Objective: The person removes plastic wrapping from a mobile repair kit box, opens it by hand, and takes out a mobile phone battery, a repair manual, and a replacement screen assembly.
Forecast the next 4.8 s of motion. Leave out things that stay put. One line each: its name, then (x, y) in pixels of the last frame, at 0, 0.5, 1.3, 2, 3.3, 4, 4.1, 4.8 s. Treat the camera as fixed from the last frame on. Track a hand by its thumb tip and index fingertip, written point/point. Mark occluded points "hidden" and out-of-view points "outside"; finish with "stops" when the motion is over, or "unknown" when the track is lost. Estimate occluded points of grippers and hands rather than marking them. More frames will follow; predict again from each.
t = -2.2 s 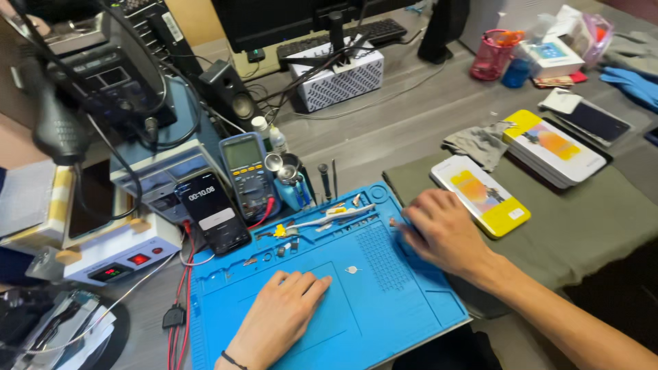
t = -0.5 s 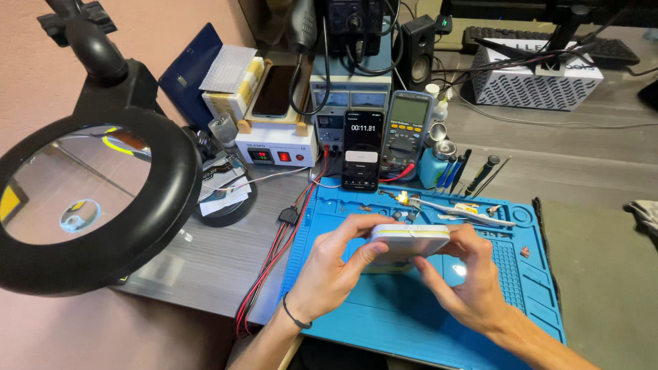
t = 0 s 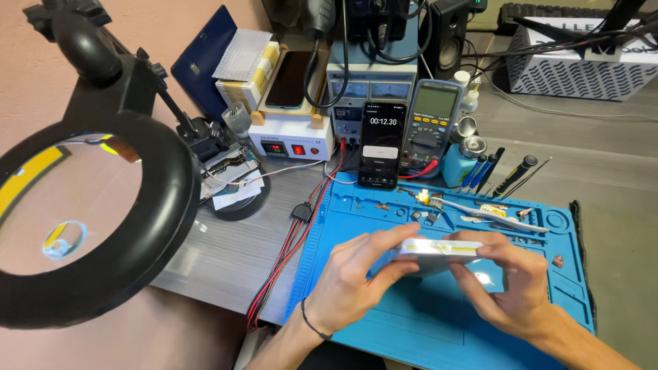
white and yellow repair kit box: (434, 255) (424, 241) (414, 245) (412, 248) (408, 238) stops
left hand: (414, 267)/(413, 229) (393, 257)/(374, 243) (387, 250)/(364, 225) (387, 246)/(367, 220) (384, 236)/(363, 204) (384, 237)/(363, 205) (384, 236)/(363, 204) (380, 234)/(364, 194)
right hand: (456, 270)/(485, 250) (503, 223)/(501, 219) (471, 216)/(472, 220) (467, 215)/(468, 217) (474, 222)/(468, 214) (469, 220)/(476, 218) (473, 225)/(473, 217) (477, 223)/(470, 212)

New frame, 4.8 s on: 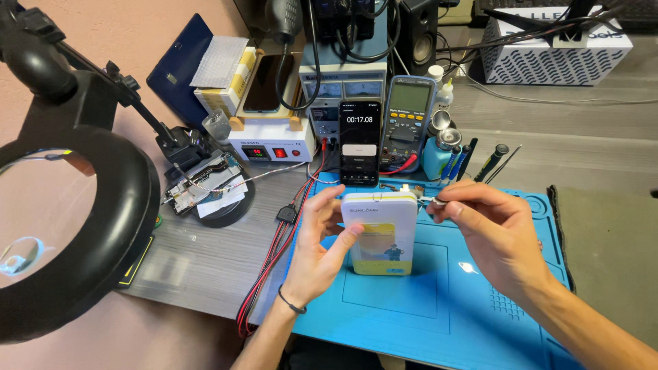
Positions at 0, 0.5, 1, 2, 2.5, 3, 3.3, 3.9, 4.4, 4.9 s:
white and yellow repair kit box: (380, 233) (360, 240) (352, 248) (402, 257) (397, 265) (389, 267) (390, 267) (398, 267) (399, 266) (410, 266)
small razor blade: (433, 202) (391, 219) (380, 231) (405, 244) (382, 254) (371, 256) (372, 257) (381, 256) (388, 257) (409, 257)
left hand: (359, 229)/(342, 191) (352, 244)/(335, 222) (359, 249)/(351, 232) (377, 257)/(367, 247) (384, 275)/(387, 255) stops
right hand: (451, 212)/(444, 202) (402, 222)/(396, 214) (392, 238)/(389, 230) (414, 246)/(403, 240) (402, 256)/(388, 250) (388, 265)/(375, 255) (390, 262)/(373, 255) (402, 261)/(389, 257) (407, 267)/(390, 259) (436, 259)/(414, 258)

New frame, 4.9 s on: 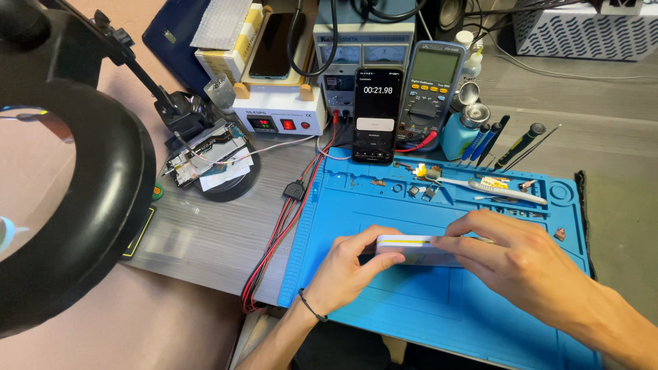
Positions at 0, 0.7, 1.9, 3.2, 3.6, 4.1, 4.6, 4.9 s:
white and yellow repair kit box: (427, 251) (439, 251) (450, 250) (437, 247) (442, 248) (448, 244) stops
clear plastic wrapping: hidden hidden hidden (437, 249) (442, 250) (448, 245) stops
small razor blade: (428, 242) (472, 243) (532, 247) hidden hidden hidden hidden hidden
left hand: (401, 258)/(401, 241) (402, 258)/(403, 241) (403, 258)/(402, 241) (399, 251)/(409, 238) (408, 256)/(407, 236) (408, 235)/(431, 231) (409, 235)/(430, 234) (424, 240)/(427, 237)
right hand: (457, 245)/(434, 243) (502, 251)/(480, 244) (563, 257)/(541, 253) (487, 251)/(471, 242) (488, 249)/(478, 248) (489, 248)/(476, 242) (469, 248)/(476, 240) (465, 251)/(473, 241)

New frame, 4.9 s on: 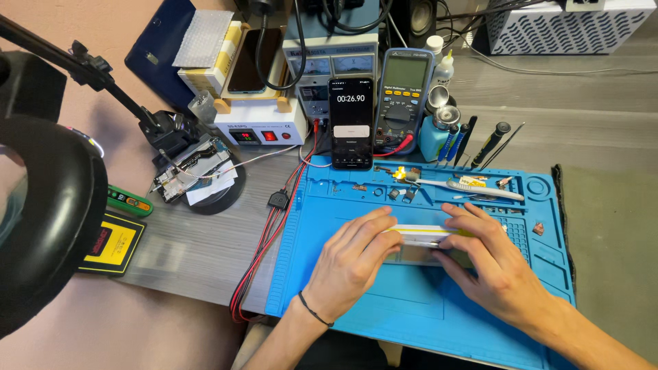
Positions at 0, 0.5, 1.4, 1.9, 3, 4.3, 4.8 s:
white and yellow repair kit box: (423, 244) (424, 245) (432, 245) (430, 243) (408, 237) (428, 235) (458, 207)
clear plastic wrapping: (423, 246) (424, 247) (432, 248) (430, 245) (407, 240) (421, 245) (439, 242)
left hand: (396, 244)/(398, 241) (390, 241)/(396, 247) (392, 244)/(397, 242) (377, 234)/(394, 238) (361, 231)/(361, 233) (412, 265)/(411, 267) (393, 277)/(394, 275)
right hand: (438, 252)/(444, 243) (439, 253)/(447, 249) (453, 247)/(482, 244) (468, 247)/(490, 249) (453, 256)/(450, 234) (436, 293)/(452, 195) (521, 232)/(504, 155)

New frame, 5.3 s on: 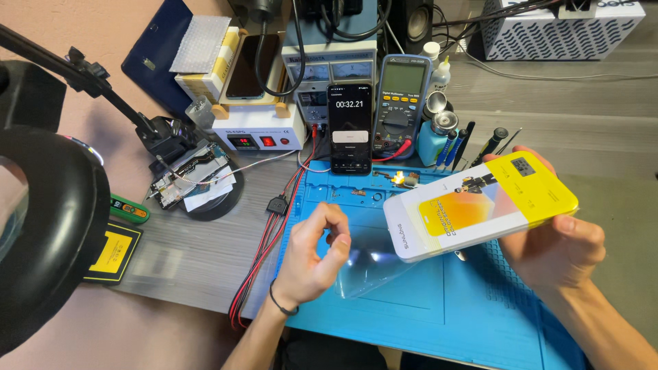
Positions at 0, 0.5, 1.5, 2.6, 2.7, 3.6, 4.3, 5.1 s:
white and yellow repair kit box: (479, 207) (441, 209) (397, 270) (394, 281) (394, 283) (406, 260) (410, 248) (387, 232)
clear plastic wrapping: (396, 259) (425, 236) (385, 220) (356, 215) (348, 214) (350, 227) (352, 240) (391, 269)
left hand: (346, 236)/(341, 240) (369, 225)/(362, 190) (361, 217)/(362, 214) (338, 198)/(337, 198) (326, 192)/(328, 192) (350, 211)/(350, 212) (349, 213)/(373, 206) (362, 215)/(363, 205)
right hand: (559, 224)/(518, 154) (502, 254)/(501, 166) (415, 272)/(403, 249) (413, 281)/(398, 264) (412, 284)/(398, 266) (430, 271)/(420, 244) (433, 260)/(432, 214) (416, 269)/(409, 241)

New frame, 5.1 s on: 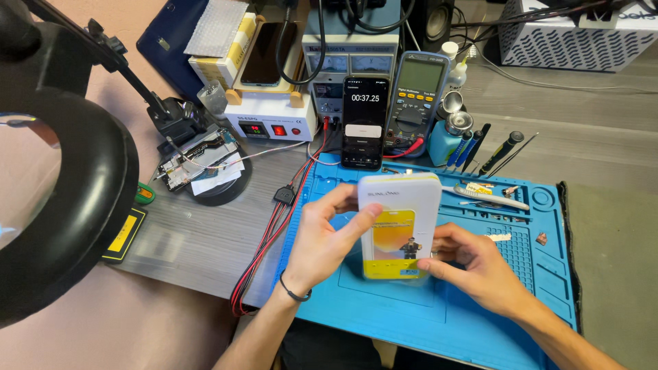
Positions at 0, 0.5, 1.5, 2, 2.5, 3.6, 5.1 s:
white and yellow repair kit box: (398, 227) (346, 204) (338, 233) (353, 237) (376, 258) (419, 249) (442, 227)
clear plastic wrapping: (406, 262) (418, 283) (543, 261) hidden hidden (599, 290) (599, 290)
left hand: (377, 208)/(377, 199) (308, 171)/(326, 164) (311, 179)/(359, 169) (341, 181)/(369, 173) (380, 216)/(382, 183) (427, 301)/(419, 191) (413, 284)/(417, 205)
right hand: (424, 266)/(417, 238) (434, 258)/(426, 251) (573, 204)/(557, 189) unknown

